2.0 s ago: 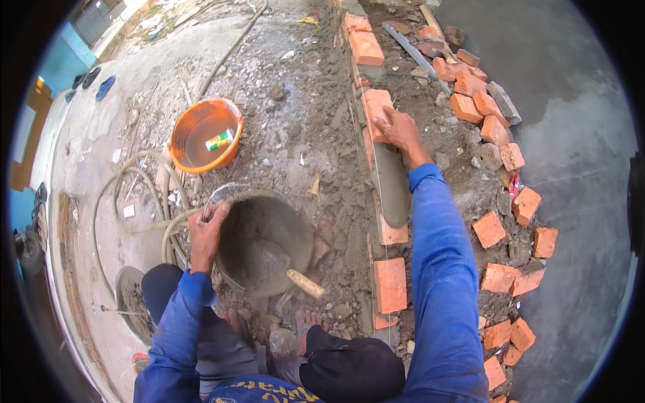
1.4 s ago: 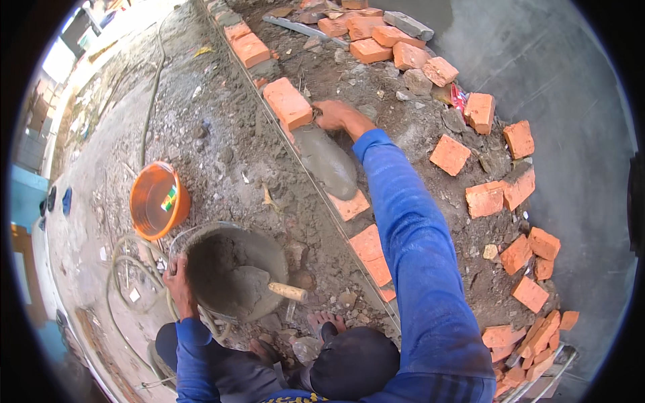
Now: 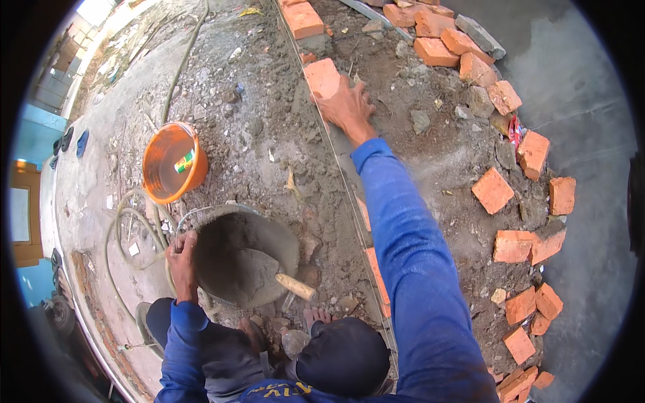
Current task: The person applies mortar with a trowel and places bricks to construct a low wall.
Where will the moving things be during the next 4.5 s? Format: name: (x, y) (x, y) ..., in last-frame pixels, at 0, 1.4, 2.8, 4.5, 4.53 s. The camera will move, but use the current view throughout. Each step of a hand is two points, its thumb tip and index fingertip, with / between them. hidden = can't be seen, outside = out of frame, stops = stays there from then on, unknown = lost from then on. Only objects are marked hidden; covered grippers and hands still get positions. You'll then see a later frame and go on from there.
red brick with pitted face: (435, 52) (430, 45) (358, 155) (362, 149) (362, 149)
left hand: (192, 234)/(195, 240) (205, 232)/(208, 235) (203, 226)/(208, 230) (197, 227)/(196, 224) (193, 228)/(191, 223)
right hand: (315, 95)/(347, 77) (419, 43)/(444, 38) (361, 178)/(364, 141) (305, 291)/(317, 282) (309, 294)/(322, 284)

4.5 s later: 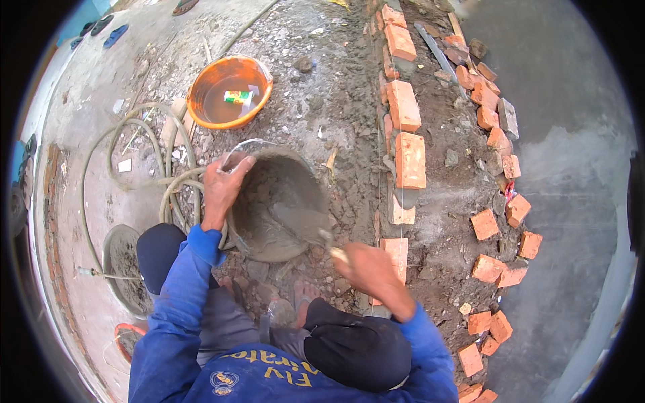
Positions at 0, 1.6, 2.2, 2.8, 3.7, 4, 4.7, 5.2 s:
steel trowel with wooden handle: (310, 228) (427, 122) (445, 117) (458, 118) (444, 162) (468, 160) (463, 172) (285, 220)
left hand: (247, 162)/(239, 156) (403, 106)/(392, 101) (404, 111)/(394, 110) (403, 111)/(390, 107) (405, 143)/(394, 134) (407, 151)/(397, 140) (260, 123)/(237, 98) (254, 194)/(254, 167)
right hand: (338, 261)/(348, 257) (426, 130)/(420, 138) (445, 133)/(441, 134) (449, 135)/(443, 132) (439, 190)/(434, 187) (453, 198)/(461, 186) (441, 234)/(441, 223) (312, 244)/(308, 232)

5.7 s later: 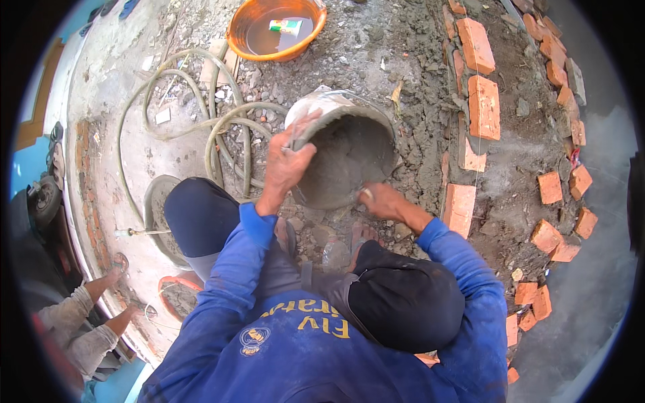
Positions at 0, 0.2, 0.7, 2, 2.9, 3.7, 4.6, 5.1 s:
steel trowel with wooden handle: (348, 173) (314, 167) (378, 155) (524, 147) (515, 146) (513, 147) (527, 24) (493, 25)
grey mortar bucket: (343, 151) (337, 147) (329, 139) stops
left hand: (310, 149)/(314, 113) (294, 135)/(295, 109) (265, 101)/(238, 82) (471, 76)/(452, 69) (476, 49)/(462, 43) (470, 68)/(465, 27) (447, 50)/(441, 38) (244, 96)/(242, 70)
right hand: (358, 196)/(364, 194) (323, 188)/(327, 188) (396, 207)/(390, 205) (518, 189)/(507, 182) (512, 179)/(499, 173) (510, 183)/(499, 178) (521, 57)/(523, 61) (517, 52)/(517, 43)

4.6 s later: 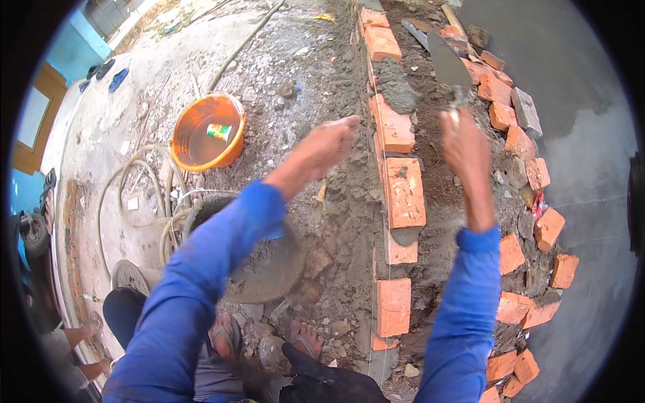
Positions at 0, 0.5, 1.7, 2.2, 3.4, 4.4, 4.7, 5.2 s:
steel trowel with wooden handle: (450, 69) (418, 86) (349, 125) (319, 136) (296, 244) (262, 263) (342, 225) (457, 161)
left hand: (353, 138)/(356, 122) (133, 227)/(146, 196) (122, 216)/(134, 189) (127, 225)/(138, 199) (189, 227)/(187, 223) (211, 214)/(219, 202) (208, 213)/(213, 204) (201, 214)/(208, 207)
right hand: (447, 115)/(455, 117) (450, 108)/(450, 97) (342, 163)/(352, 176) (329, 143)/(318, 153) (308, 289)/(316, 286) (274, 292)/(287, 292) (357, 284)/(355, 287) (455, 219)/(465, 215)

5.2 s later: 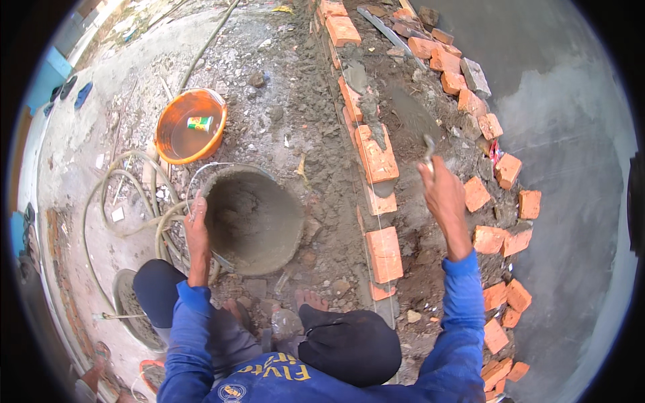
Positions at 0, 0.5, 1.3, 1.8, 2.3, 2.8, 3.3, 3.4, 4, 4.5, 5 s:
steel trowel with wooden handle: (417, 123) (396, 121) (392, 119) (388, 141) (387, 139) (292, 208) (274, 238) (266, 243) (277, 172) (348, 182) (327, 159)
grey mortar bucket: (251, 221) (251, 221) (251, 221) (251, 221) (251, 221) (251, 218) (246, 229) (247, 229) (217, 213) (221, 210) (222, 209)
left hand: (200, 201)/(201, 196) (280, 159)/(272, 144) (340, 106)/(353, 120) (345, 106)/(364, 119) (306, 174)/(294, 151) (238, 203)/(227, 183) (233, 221)/(222, 190) (231, 219)/(221, 189) (183, 222)/(174, 211) (187, 219)/(181, 214) (187, 218)/(181, 211)
right hand: (423, 169)/(430, 165) (430, 139)/(429, 127) (425, 139)/(426, 129) (411, 163)/(415, 172) (406, 158)/(411, 168) (318, 236)/(326, 227) (284, 258)/(294, 252) (274, 263)/(283, 257) (304, 203)/(305, 221) (337, 215)/(343, 218) (321, 187)/(331, 185)

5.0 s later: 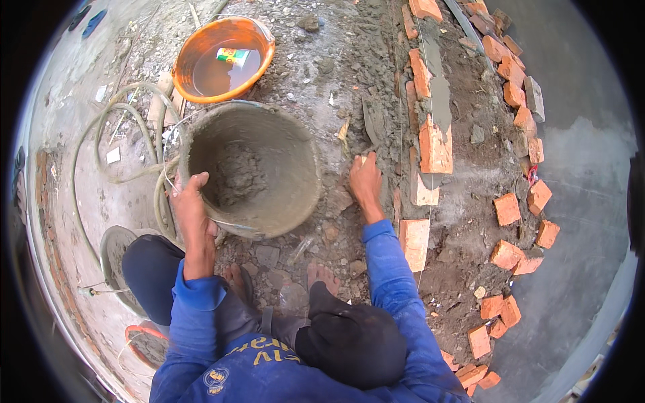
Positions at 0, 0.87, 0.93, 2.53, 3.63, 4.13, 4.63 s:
steel trowel with wooden handle: (371, 129) (403, 125) (408, 121) (327, 186) (370, 208) (509, 172) (504, 177)
grey mortar bucket: (251, 169) (253, 169) (253, 169) (283, 196) (259, 180) (256, 178) (276, 179)
left hand: (202, 174)/(194, 163) (210, 175)/(197, 158) (210, 174)/(198, 157) (235, 190)/(224, 152) (202, 182)/(199, 173) (198, 179)/(195, 171) (217, 169)/(212, 140)
right hand: (358, 158)/(368, 158) (381, 151)/(384, 150) (390, 149)/(388, 150) (346, 221)/(350, 214) (364, 231)/(367, 233) (489, 230)/(491, 220) (462, 220)/(472, 211)

